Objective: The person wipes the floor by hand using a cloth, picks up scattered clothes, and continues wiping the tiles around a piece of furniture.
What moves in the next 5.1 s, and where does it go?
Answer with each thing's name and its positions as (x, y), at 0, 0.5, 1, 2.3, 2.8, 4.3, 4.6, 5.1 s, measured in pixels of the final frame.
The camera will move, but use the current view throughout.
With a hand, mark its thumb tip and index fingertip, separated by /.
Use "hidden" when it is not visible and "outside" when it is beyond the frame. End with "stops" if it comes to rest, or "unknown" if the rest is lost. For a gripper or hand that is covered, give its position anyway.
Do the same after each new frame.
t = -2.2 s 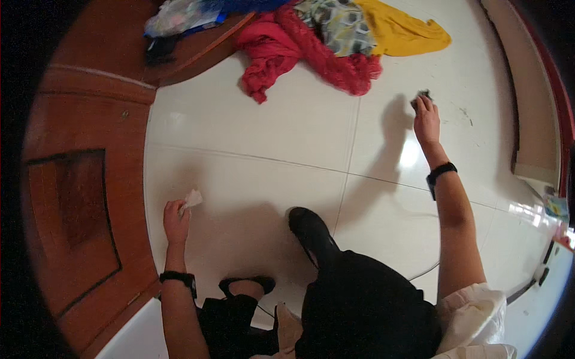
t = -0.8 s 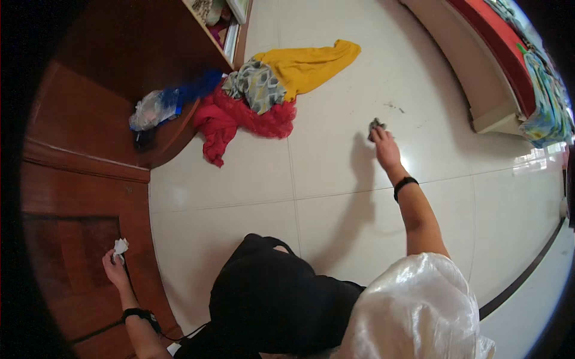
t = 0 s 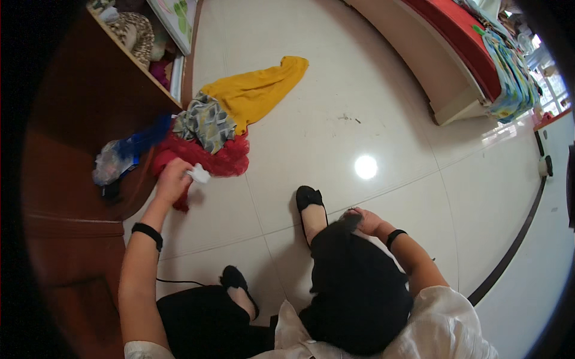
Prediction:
small gray cleaning rag: (351, 215) (352, 215) hidden (393, 179) (407, 185) (392, 172) (389, 199) (383, 172)
crumpled white tissue: (199, 174) (236, 182) (219, 138) (209, 127) (221, 145) (216, 147) (226, 149) (254, 143)
left hand: (186, 176)/(189, 169) (226, 179)/(229, 176) (209, 135)/(213, 131) (196, 123)/(200, 119) (205, 141)/(212, 137) (201, 144)/(208, 139) (211, 146)/(217, 141) (242, 142)/(247, 138)
right hand: (354, 223)/(347, 220) (356, 218)/(349, 213) (351, 214)/(347, 208) (395, 186)/(402, 177) (410, 182)/(408, 179) (397, 178)/(400, 170) (389, 202)/(393, 196) (385, 159)/(389, 161)

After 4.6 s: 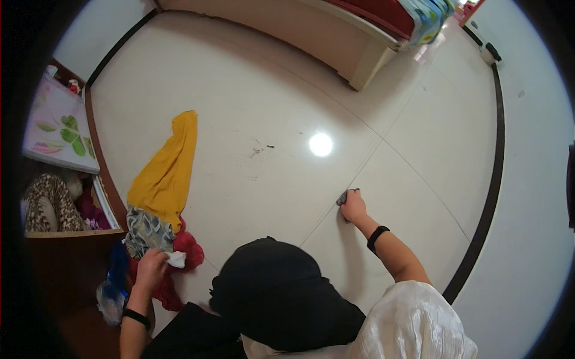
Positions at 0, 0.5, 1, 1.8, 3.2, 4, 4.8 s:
small gray cleaning rag: (345, 197) (327, 174) (333, 177) (333, 172) (319, 134) stops
crumpled white tissue: (176, 259) (189, 232) (188, 209) (136, 255) (183, 261) (333, 157) (352, 153)
left hand: (164, 264)/(165, 259) (184, 242)/(185, 236) (182, 223)/(184, 217) (139, 267)/(136, 260) (185, 256)/(181, 251) (174, 233)/(166, 228) (173, 229)/(168, 236)
right hand: (345, 204)/(347, 195) (320, 164)/(326, 162) (327, 168)/(330, 166) (331, 170)/(330, 165) (323, 137)/(310, 133) (355, 148)/(352, 141) (331, 160)/(326, 154)

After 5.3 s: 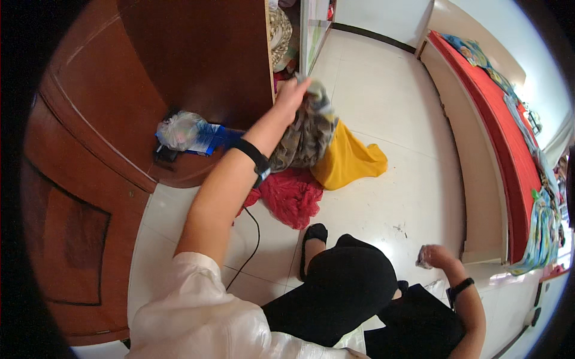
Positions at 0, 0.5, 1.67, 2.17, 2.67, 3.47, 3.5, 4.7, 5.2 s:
yellow and gray patterned garment: (322, 144) (334, 126) (322, 157) (326, 122) (363, 130) (332, 126) (330, 126) (316, 121) (184, 213)
left hand: (308, 80)/(312, 83) (357, 46)/(366, 57) (295, 157)/(285, 117) (289, 78)/(305, 81) (351, 94)/(366, 104) (309, 98)/(326, 101) (309, 100)/(323, 103) (299, 111)/(317, 117) (177, 210)/(180, 205)
right hand: (422, 258)/(423, 255) (322, 169)/(324, 164) (317, 125)/(306, 119) (368, 132)/(359, 126) (350, 151)/(350, 127) (377, 122)/(374, 104) (378, 123)/(380, 105) (344, 123)/(319, 124) (404, 178)/(400, 174)

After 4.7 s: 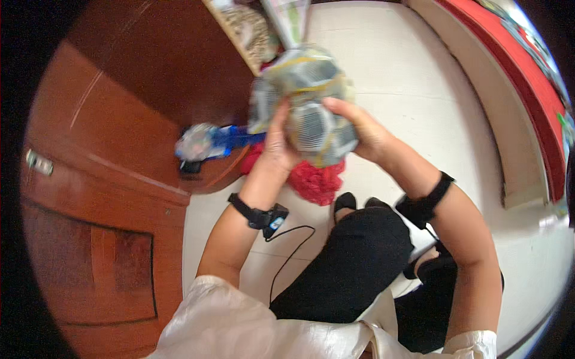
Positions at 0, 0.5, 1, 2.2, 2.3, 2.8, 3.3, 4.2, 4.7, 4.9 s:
yellow and gray patterned garment: (304, 103) (229, 207) (219, 210) (232, 206) stops
red lace garment: (310, 178) (310, 178) (310, 178) (303, 214) (302, 215) (307, 214) (306, 220) stops
blue duster with white handle: (241, 136) (241, 136) (241, 136) (241, 136) (241, 136) (241, 136) (262, 151) (229, 158) (190, 131) (210, 147)
left hand: (284, 98)/(311, 94) (216, 208)/(219, 203) (211, 215)/(218, 212) (299, 260)/(294, 255) (298, 261)/(292, 257) (295, 218)/(294, 205) (284, 174)/(282, 172) (276, 177)/(273, 180) (217, 140)/(210, 137) (229, 141)/(220, 135)
right hand: (327, 100)/(311, 103) (436, 134)/(432, 129) (467, 170)/(466, 167) (448, 202)/(446, 195) (445, 205)/(444, 199) (445, 210)/(447, 205) (445, 208)/(445, 202) (442, 207)/(440, 200) (443, 209)/(446, 206) (449, 213)/(451, 211)

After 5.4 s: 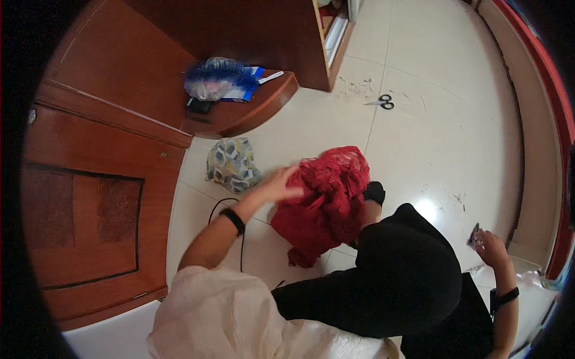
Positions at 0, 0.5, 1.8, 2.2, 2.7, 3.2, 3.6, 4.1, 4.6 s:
red lace garment: (323, 203) (329, 201) (259, 128) (243, 153) (254, 154) (227, 142) (232, 147) (231, 146) (236, 151)
left hand: (301, 195)/(297, 165) (321, 239)/(315, 200) (219, 110)/(247, 102) (217, 137)/(232, 128) (235, 150)/(228, 150) (203, 143)/(200, 137) (207, 159)/(199, 161) (241, 156)/(236, 143) (239, 157)/(232, 137)
right hand: (479, 247)/(479, 238) (479, 259)/(481, 249) (482, 251)/(484, 246) (480, 251)/(483, 245) (484, 251)/(486, 241) (481, 243)/(481, 234) (482, 245)/(482, 236) (482, 242)/(484, 236) (488, 239)/(488, 229)

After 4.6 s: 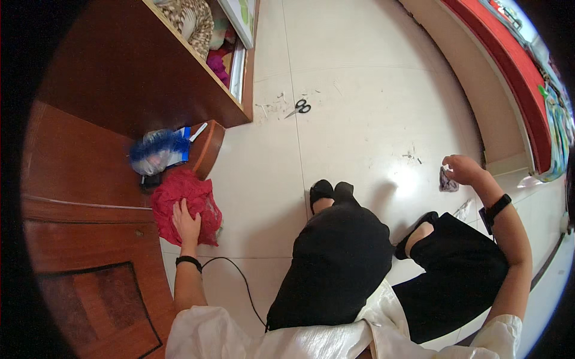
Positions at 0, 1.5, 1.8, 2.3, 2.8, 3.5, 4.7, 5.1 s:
small gray cleaning rag: (447, 180) (446, 185) (449, 191) (415, 162) (421, 98) (376, 85) (363, 78) (357, 126)
left hand: (195, 214)/(183, 199) (290, 143)/(298, 138) (289, 147)/(296, 143) (295, 109)/(296, 107) (288, 107)/(289, 105) (300, 112)/(299, 107) (302, 118)/(304, 113) (301, 114)/(303, 110)
right hand: (449, 173)/(446, 165) (448, 188)/(452, 196) (452, 199)/(457, 200) (414, 158)/(413, 159) (425, 102)/(421, 98) (383, 89)/(381, 86) (375, 86)/(371, 79) (372, 131)/(364, 126)

